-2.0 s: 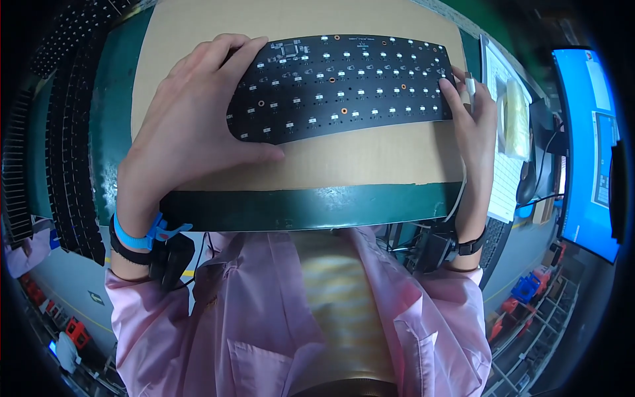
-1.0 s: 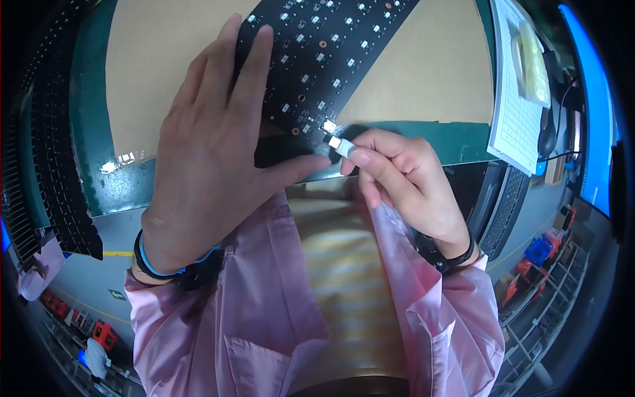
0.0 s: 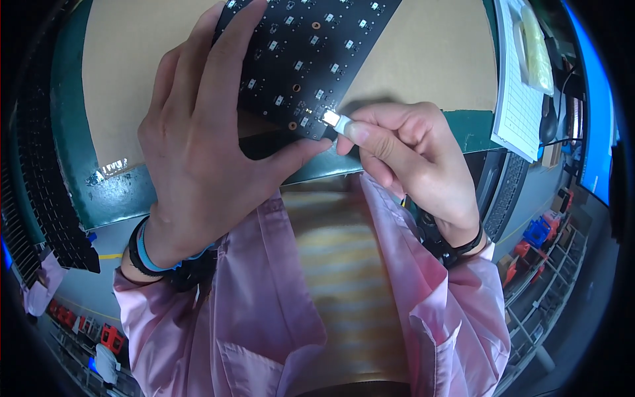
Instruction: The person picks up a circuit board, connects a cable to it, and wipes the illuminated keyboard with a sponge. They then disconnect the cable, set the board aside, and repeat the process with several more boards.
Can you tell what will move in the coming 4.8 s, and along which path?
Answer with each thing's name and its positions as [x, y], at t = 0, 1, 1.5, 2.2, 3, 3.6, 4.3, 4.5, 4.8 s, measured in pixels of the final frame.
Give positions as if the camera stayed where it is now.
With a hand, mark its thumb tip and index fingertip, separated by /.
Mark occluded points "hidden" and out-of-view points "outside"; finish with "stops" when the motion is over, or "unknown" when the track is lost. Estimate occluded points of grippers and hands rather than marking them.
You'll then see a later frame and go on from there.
black keyboard circuit board: [317, 35] outside [317, 12] [309, 23] stops
keyboard switch plate with yellow switches: hidden outside [317, 12] [309, 23] stops
white USB cable: [341, 123] [327, 119] stops
pale yellow sponge: [537, 55] [537, 55] [537, 55] [537, 55] [245, 1] outside [554, 55] [521, 32] [538, 39]
right hand: [350, 124]/[341, 154] [535, 32]/[547, 25] [479, 16]/outside [522, 63]/[530, 50] [295, 97]/[273, 31] [291, 7]/outside [549, 67]/[565, 57] [523, 41]/[542, 30] [440, 76]/[475, 3]

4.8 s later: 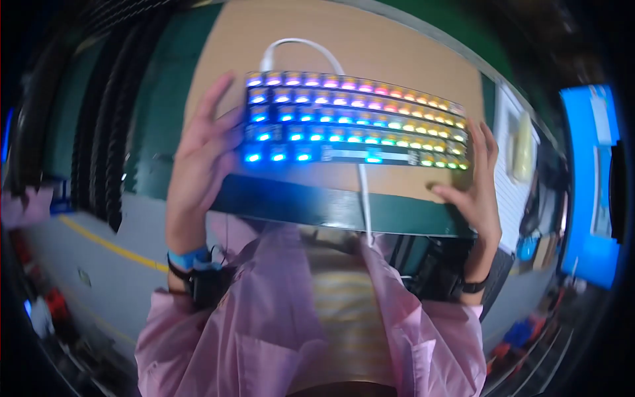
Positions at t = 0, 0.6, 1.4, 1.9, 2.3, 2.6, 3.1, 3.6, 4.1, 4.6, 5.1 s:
black keyboard circuit board: [362, 121] [385, 121] [405, 93] [477, 45] [525, 75] outside outside outside outside outside hidden
black keyboard circuit board: hidden hidden hidden hidden hidden hidden hidden outside outside [402, 89] [378, 92]
keyboard switch plate with yellow switches: [362, 121] [384, 103] [375, 95] stops
white USB cable: [363, 189] [363, 189] [363, 189] [354, 107] [333, 97] [382, 159] [433, 241] [434, 242] [435, 245] [441, 235] [437, 243]
left hand: [235, 132]/[228, 78] [210, 91]/[199, 66] [320, 111]/[378, 29] [452, 80]/outside [438, 50]/outside outside outside [113, 28]/outside unknown
right hand: [439, 176]/[474, 122] [472, 147]/[531, 127] [477, 135]/[512, 107] [368, 120]/[353, 139] [359, 111]/[336, 142] [473, 159]/[443, 165] [488, 176]/[466, 180] [481, 175]/[462, 181] [483, 174]/[465, 180] [504, 186]/[484, 184] [466, 155]/[452, 153]

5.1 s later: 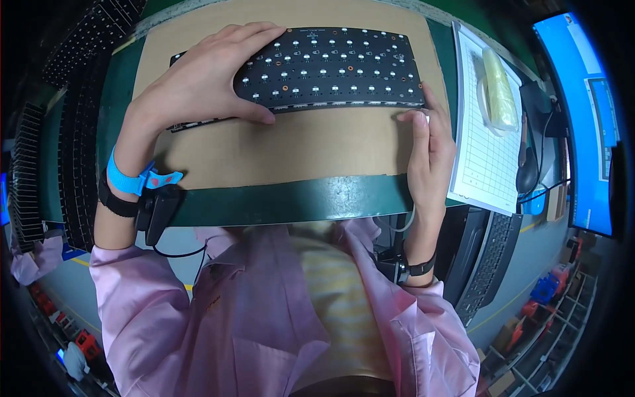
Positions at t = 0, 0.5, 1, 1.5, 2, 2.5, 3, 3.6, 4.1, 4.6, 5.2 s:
black keyboard circuit board: [303, 71] [305, 113] [298, 100] [303, 95] [295, 136] [297, 139] [294, 137] [313, 66] outside [298, 100] [309, 96]
white USB cable: [410, 220] [401, 224] [401, 225] [409, 219] [319, 222] [305, 216] [301, 210] [293, 182] stops
left hand: [255, 109]/[283, 27] [267, 159]/[282, 68] [248, 144]/[266, 55] [254, 152]/[260, 61] [265, 223]/[271, 119] [277, 220]/[282, 129] [283, 220]/[277, 124] [186, 121]/[178, 78] [117, 60]/[108, 38] [177, 129]/[172, 98] [178, 165]/[169, 104]
right hand: [419, 113]/[405, 116] [441, 140]/[425, 139] [437, 127]/[422, 136] [452, 137]/[434, 138] [331, 214]/[321, 229] [307, 223]/[306, 245] [302, 214]/[301, 241] [434, 90]/[444, 73] [487, 59]/[518, 26] [438, 71]/[413, 40] [379, 156]/[362, 123]

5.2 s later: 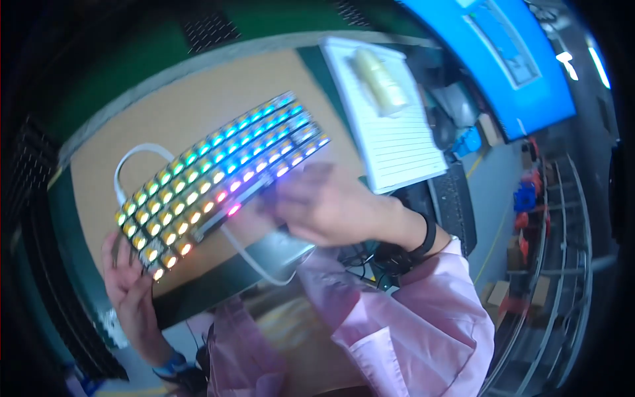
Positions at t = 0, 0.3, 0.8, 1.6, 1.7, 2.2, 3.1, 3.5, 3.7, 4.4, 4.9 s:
black keyboard circuit board: [220, 179] [220, 179] [220, 179] [220, 179] [220, 179] [220, 179] [205, 194] [211, 144] [217, 148] [193, 106] [215, 90]
keyboard switch plate with yellow switches: [220, 179] [220, 179] [220, 179] [220, 179] [220, 179] [220, 179] [208, 190] [211, 173] [212, 168] [216, 149] [216, 149]
white USB cable: [241, 253] [241, 253] [241, 253] [241, 253] [241, 253] [241, 253] [241, 253] [241, 253] [241, 253] [241, 253] [197, 199]
pale yellow sponge: [379, 81] [380, 79] [131, 233] [157, 154] [288, 89] [366, 121] [387, 81] stops
left hand: [147, 277]/[115, 227] [130, 271]/[122, 225] [151, 268]/[118, 224] [149, 266]/[116, 227] [149, 266]/[116, 227] [143, 266]/[111, 226] [125, 275]/[95, 263] [117, 187]/[116, 204] [130, 188]/[114, 191] [217, 145]/[148, 56] [232, 131]/[176, 22]
right hand: [297, 198]/[271, 180] [392, 79]/[400, 66] [192, 246]/[181, 195] [183, 181]/[174, 146] [301, 112]/[305, 82] [368, 137]/[377, 115] [317, 154]/[336, 98] [302, 76]/[317, 28] [294, 82]/[304, 39] [227, 215]/[211, 202] [193, 212]/[210, 229]

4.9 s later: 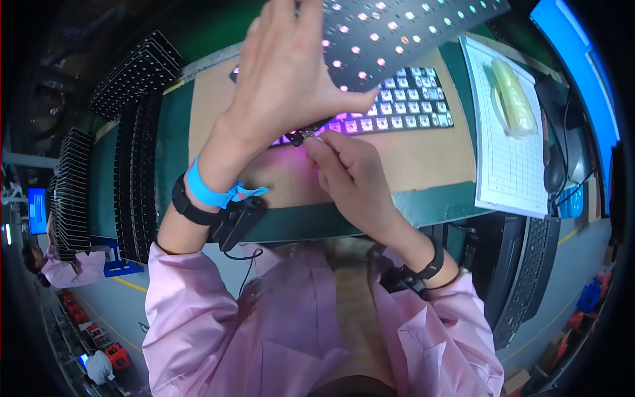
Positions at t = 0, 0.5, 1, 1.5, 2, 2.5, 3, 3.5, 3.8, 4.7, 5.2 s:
black keyboard circuit board: [362, 40] [398, 0] outside outside outside outside hidden hidden hidden hidden hidden
black keyboard circuit board: hidden hidden hidden [132, 81] [132, 81] [213, 78] [345, 99] [346, 102] stops
white USB cable: [316, 139] [345, 130] [428, 235] [434, 228] [436, 232] [442, 152] [477, 189] [471, 205] [473, 204] [473, 201] [473, 198]
left hand: [368, 83]/outside [356, 45]/outside [246, 5]/[221, 4] [106, 51]/[93, 48] [137, 99]/[117, 66] [54, 95]/[80, 65] [265, 131]/[315, 130] [297, 129]/[305, 69] [288, 142]/[312, 73] [282, 145]/[309, 78] [285, 148]/[311, 81]
right hand: [309, 143]/[319, 166] [343, 130]/[341, 155] [454, 139]/[436, 144] [457, 141]/[443, 148] [453, 137]/[440, 145] [397, 129]/[406, 96] [449, 79]/[454, 74] [439, 99]/[452, 88] stops

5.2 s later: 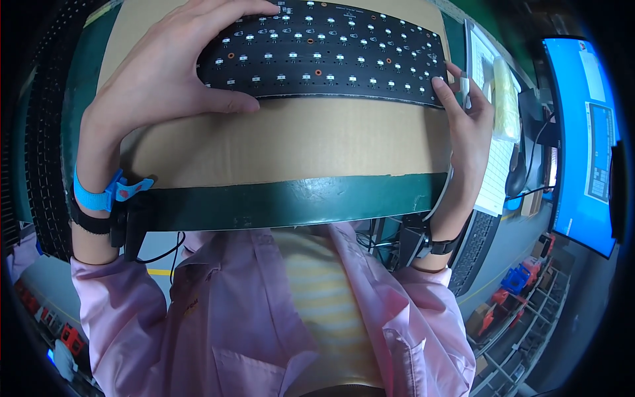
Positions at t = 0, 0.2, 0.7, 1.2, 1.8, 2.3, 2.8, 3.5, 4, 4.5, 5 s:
black keyboard circuit board: [317, 52] [317, 54] [319, 83] [305, 114] [299, 113] [302, 98] [313, 31] [310, 14] [290, 83] [302, 82] [302, 82]
keyboard switch plate with yellow switches: hidden hidden hidden hidden hidden hidden hidden [312, 9] [290, 82] [302, 82] [302, 82]
white USB cable: [443, 191] [443, 191] [434, 213] [324, 204] [314, 198] [309, 190] [282, 183] stops
pale yellow sponge: [506, 99] [506, 99] [506, 99] [506, 99] [506, 99] [506, 99] [506, 99] [506, 99] [506, 99] [506, 99] [522, 86]
right hand: [434, 79]/[443, 65] [433, 80]/[445, 67] [453, 107]/[448, 92] [329, 209]/[317, 220] [323, 204]/[311, 217] [315, 196]/[309, 212] [444, 93]/[456, 69] [484, 44]/[502, 27] [450, 67]/[454, 17] [415, 136]/[417, 101] [516, 92]/[538, 90]

